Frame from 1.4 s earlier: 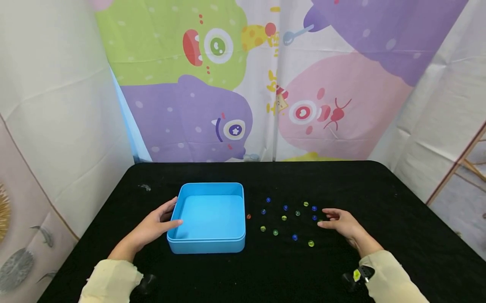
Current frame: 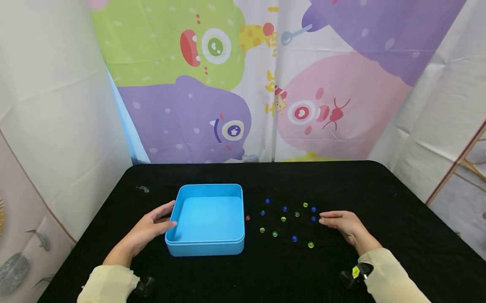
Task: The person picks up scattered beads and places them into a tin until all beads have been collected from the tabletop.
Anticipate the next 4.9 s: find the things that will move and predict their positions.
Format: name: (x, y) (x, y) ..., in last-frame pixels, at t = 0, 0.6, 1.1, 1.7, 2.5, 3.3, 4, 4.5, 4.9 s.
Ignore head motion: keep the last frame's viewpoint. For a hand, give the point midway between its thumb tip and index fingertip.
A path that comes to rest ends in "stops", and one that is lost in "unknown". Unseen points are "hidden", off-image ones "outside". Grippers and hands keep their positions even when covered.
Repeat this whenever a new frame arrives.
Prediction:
green glass bead: (320, 218) (319, 211) (311, 207) (299, 202) (282, 196) (263, 194) (245, 196) (235, 194) (226, 196)
right hand: (312, 215) (312, 208) (305, 204) (294, 198) (278, 193) (260, 192) (243, 193) (233, 192) (224, 193)

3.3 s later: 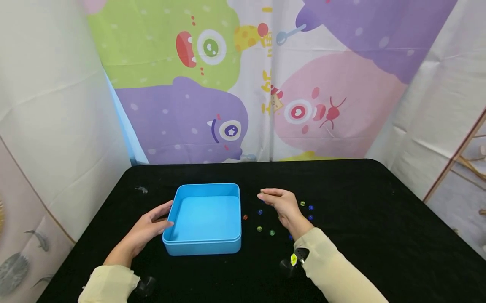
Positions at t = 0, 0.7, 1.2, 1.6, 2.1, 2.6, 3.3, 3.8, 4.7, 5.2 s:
green glass bead: (260, 193) (242, 195) (232, 194) (222, 195) (215, 198) (200, 213) (177, 237) (177, 237) hidden hidden
right hand: (257, 191) (240, 192) (230, 192) (221, 193) (213, 195) (212, 193) (218, 193) (229, 195) (255, 200) (268, 202)

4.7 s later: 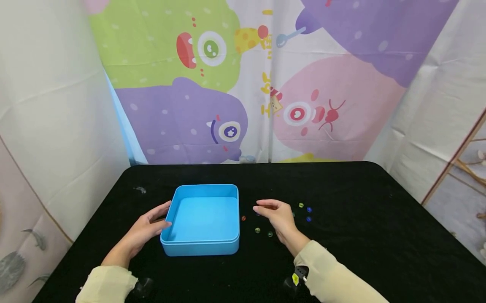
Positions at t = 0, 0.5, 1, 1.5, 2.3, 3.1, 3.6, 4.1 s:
blue glass bead: (309, 219) (309, 219) (309, 219) (309, 219) (309, 219) (308, 218) (304, 212) (297, 207)
right hand: (254, 201) (267, 203) (284, 203) (298, 204) (302, 216) (301, 216) (299, 211) (292, 204)

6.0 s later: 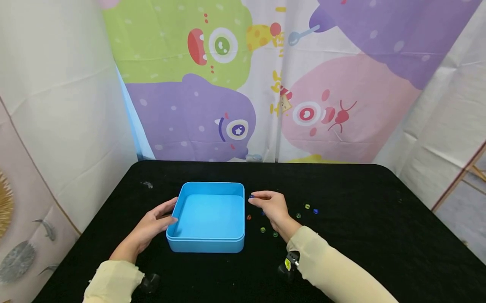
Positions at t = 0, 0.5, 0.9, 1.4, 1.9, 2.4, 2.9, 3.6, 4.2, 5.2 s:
blue glass bead: (251, 197) (240, 196) (229, 195) (221, 194) (193, 211) stops
right hand: (249, 194) (237, 193) (228, 193) (219, 192) (217, 192) (222, 192) (232, 195) (249, 201) (260, 205) (280, 205)

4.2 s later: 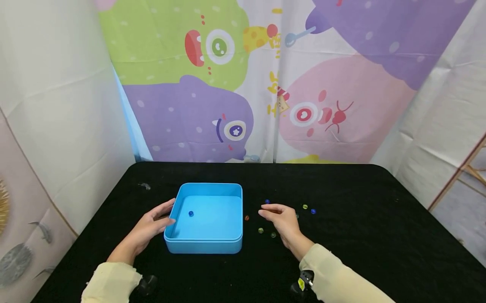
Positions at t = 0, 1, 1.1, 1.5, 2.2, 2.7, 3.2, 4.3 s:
blue glass bead: (313, 211) (313, 211) (313, 211) (313, 211) (313, 211) (313, 211) (312, 210) (302, 205)
right hand: (258, 205) (278, 206) (281, 204) (291, 201) (307, 200) (306, 210) (306, 209) (296, 203)

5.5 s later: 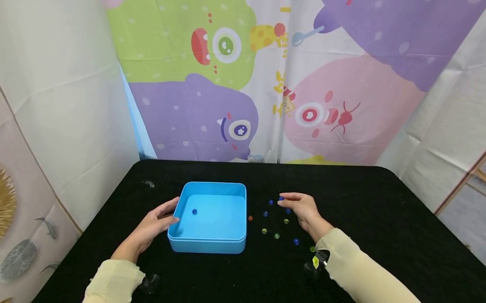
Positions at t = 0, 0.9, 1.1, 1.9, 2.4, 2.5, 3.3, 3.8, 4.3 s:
blue glass bead: (281, 199) (258, 196) (252, 196) (232, 198) (221, 199) (220, 199) (207, 226) (207, 226) hidden
right hand: (276, 195) (254, 193) (249, 193) (229, 195) (218, 196) (217, 197) (216, 193) (226, 192) (239, 198)

